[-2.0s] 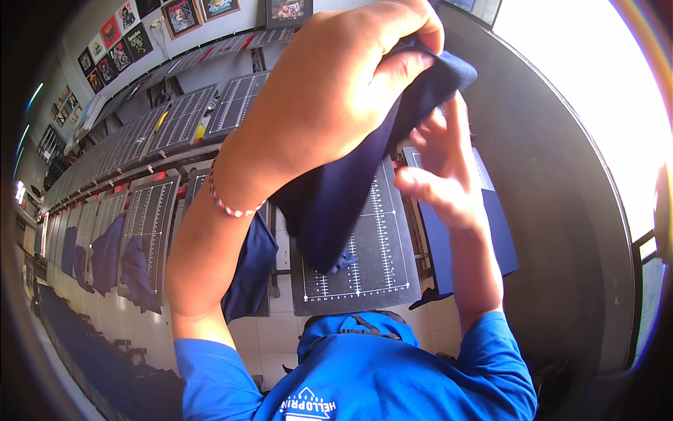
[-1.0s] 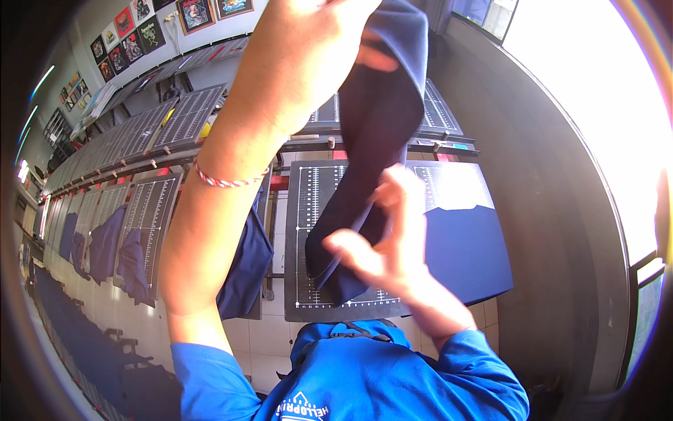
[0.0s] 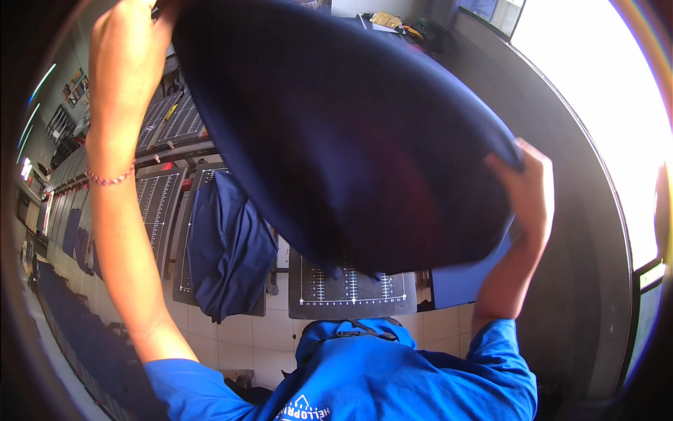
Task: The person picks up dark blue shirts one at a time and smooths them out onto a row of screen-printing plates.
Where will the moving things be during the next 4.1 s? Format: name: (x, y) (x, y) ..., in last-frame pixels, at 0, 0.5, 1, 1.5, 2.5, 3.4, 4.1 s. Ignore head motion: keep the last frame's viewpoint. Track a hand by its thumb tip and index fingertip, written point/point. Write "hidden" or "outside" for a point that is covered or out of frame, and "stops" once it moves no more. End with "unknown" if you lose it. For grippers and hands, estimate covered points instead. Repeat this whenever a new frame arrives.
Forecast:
dark blue shirt: (347, 142) (375, 135) (358, 238) (351, 246) (348, 263) (350, 277) (351, 266)
left hand: (183, 2)/outside (132, 47)/(133, 41) (218, 298)/(223, 306) (286, 300)/(284, 299) (271, 321)/(276, 320) (280, 321)/(286, 323) (289, 227)/(289, 229)
right hand: (486, 158)/(493, 149) (531, 99)/(532, 97) (475, 284)/(472, 280) (417, 288)/(421, 277) (421, 321)/(418, 323) (422, 320)/(420, 322) (413, 226)/(414, 227)

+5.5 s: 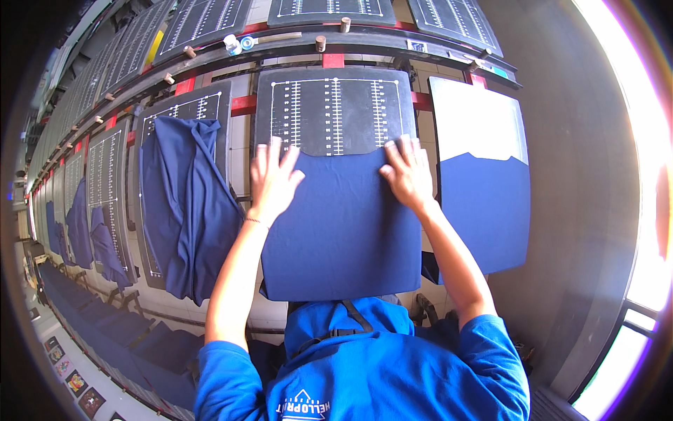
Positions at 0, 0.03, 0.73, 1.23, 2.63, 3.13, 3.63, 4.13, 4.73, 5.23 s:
dark blue shirt: (340, 224) (340, 224) (341, 239) (341, 239) (336, 235) (328, 233) (309, 238) (341, 226) (380, 224) (404, 233)
left hand: (290, 170)/(282, 147) (285, 166)/(274, 142) (249, 262)/(261, 259) (250, 259)/(262, 256) (251, 236)/(261, 236) (260, 259)/(273, 262) (260, 298)/(265, 298) (319, 289)/(294, 271) (296, 176)/(268, 161) (306, 187)/(281, 169)
right hand: (392, 164)/(400, 142) (397, 159)/(409, 137) (424, 267)/(411, 265) (416, 268)/(408, 266) (361, 229)/(356, 197) (326, 228)/(318, 193) (288, 188)/(293, 148) (276, 237)/(267, 200) (369, 246)/(356, 218) (387, 307)/(379, 279)

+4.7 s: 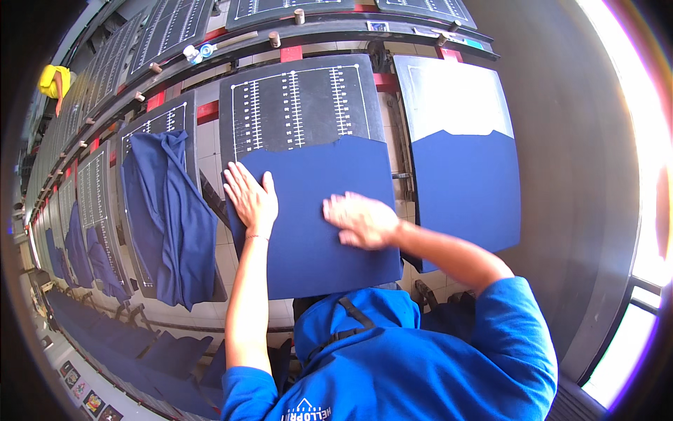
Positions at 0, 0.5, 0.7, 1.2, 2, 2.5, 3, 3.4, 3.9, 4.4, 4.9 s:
dark blue shirt: (313, 219) (331, 224) (338, 222) (316, 221) (158, 290) stops
dark blue shirt: (171, 216) (171, 216) (171, 216) (171, 216) (171, 216) (149, 228) (123, 267) (107, 166) (128, 251) (182, 206) (183, 228)
left hand: (266, 173)/(237, 162) (276, 184)/(249, 168) (355, 230)/(334, 202) (265, 269)/(240, 254) (163, 276)/(153, 276) (148, 292)/(147, 287) (96, 282)/(98, 275) unknown
right hand: (344, 239)/(329, 211) (371, 300)/(359, 271) (363, 210)/(360, 177) (344, 285)/(346, 250) (259, 286)/(260, 259) (160, 288)/(161, 280) (61, 302)/(50, 273) (84, 59)/(90, 59) (197, 232)/(206, 216) (257, 255)/(264, 255) (259, 284)/(263, 275)

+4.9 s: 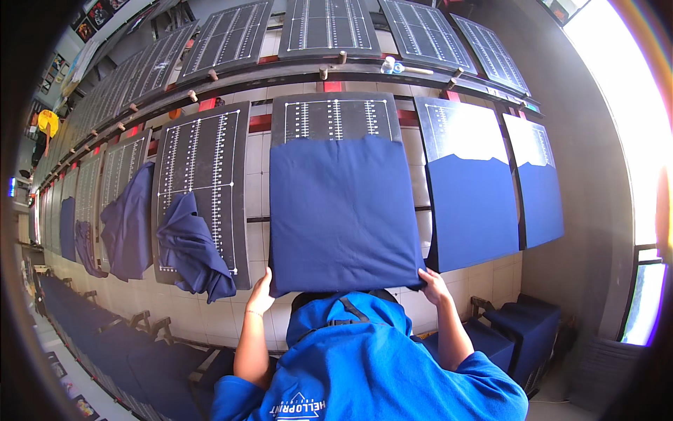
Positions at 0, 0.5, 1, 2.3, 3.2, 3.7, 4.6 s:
dark blue shirt: (343, 216) (340, 238) (342, 236) (340, 226) stops
left hand: (264, 265)/(283, 268) (266, 304)/(270, 302) (264, 202)/(272, 205) (262, 175)/(257, 180) (263, 280)/(261, 291) (264, 232)/(270, 235) (263, 173)/(260, 178)
right hand: (420, 269)/(413, 265) (421, 276)/(418, 272) (414, 190)/(403, 197) (413, 161)/(417, 164) (432, 280)/(430, 278) (418, 235)/(414, 231) (414, 167)/(417, 172)

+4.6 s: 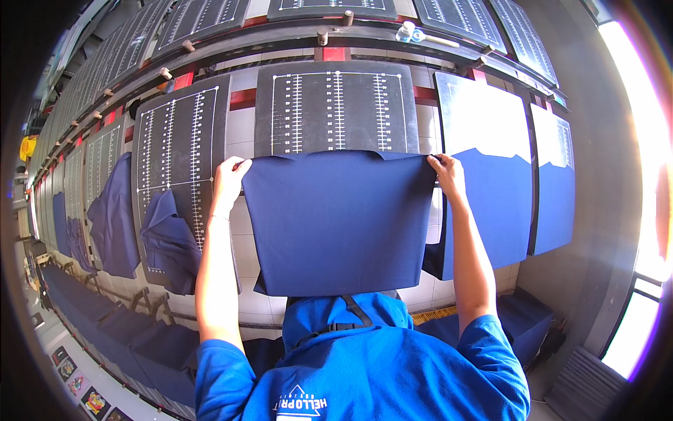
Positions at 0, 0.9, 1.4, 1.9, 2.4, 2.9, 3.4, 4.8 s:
left hand: (249, 162)/(246, 166) (255, 255)/(268, 255) (247, 257)/(254, 255) (245, 194)/(263, 198) (242, 159)/(246, 162) (244, 156)/(247, 160) (251, 223)/(268, 225) (289, 177)/(261, 159)
right hand: (429, 158)/(431, 163) (422, 253)/(404, 253) (426, 266)/(416, 261) (423, 202)/(407, 207) (420, 158)/(414, 158) (369, 214)/(367, 185) (336, 287)/(316, 259) (356, 290)/(344, 257)

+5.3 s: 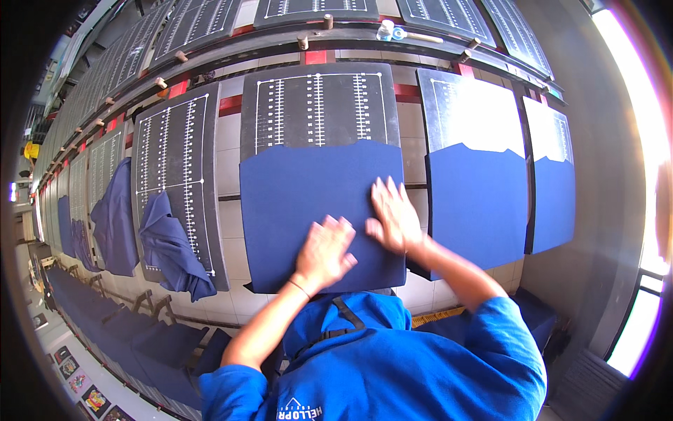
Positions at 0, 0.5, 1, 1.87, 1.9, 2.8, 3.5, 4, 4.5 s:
dark blue shirt: (172, 247) (172, 247) (168, 250) (158, 250) (154, 254) (61, 236) (183, 205) (190, 218) (196, 226)
left hand: (352, 259)/(347, 227) (300, 234)/(276, 212) (174, 272)/(174, 277) (137, 257)/(152, 245) (128, 259)/(144, 246) (31, 222)/(36, 206) (143, 244)/(162, 244) (154, 261)/(171, 263) (157, 277)/(164, 274)
right hand: (367, 225)/(377, 188) (351, 195)/(378, 168) (214, 280)/(218, 249) (224, 236)/(220, 228) (228, 243)/(223, 231) (103, 313)/(124, 262) (251, 247)/(271, 242) (270, 296)/(272, 283) (277, 284)/(286, 279)

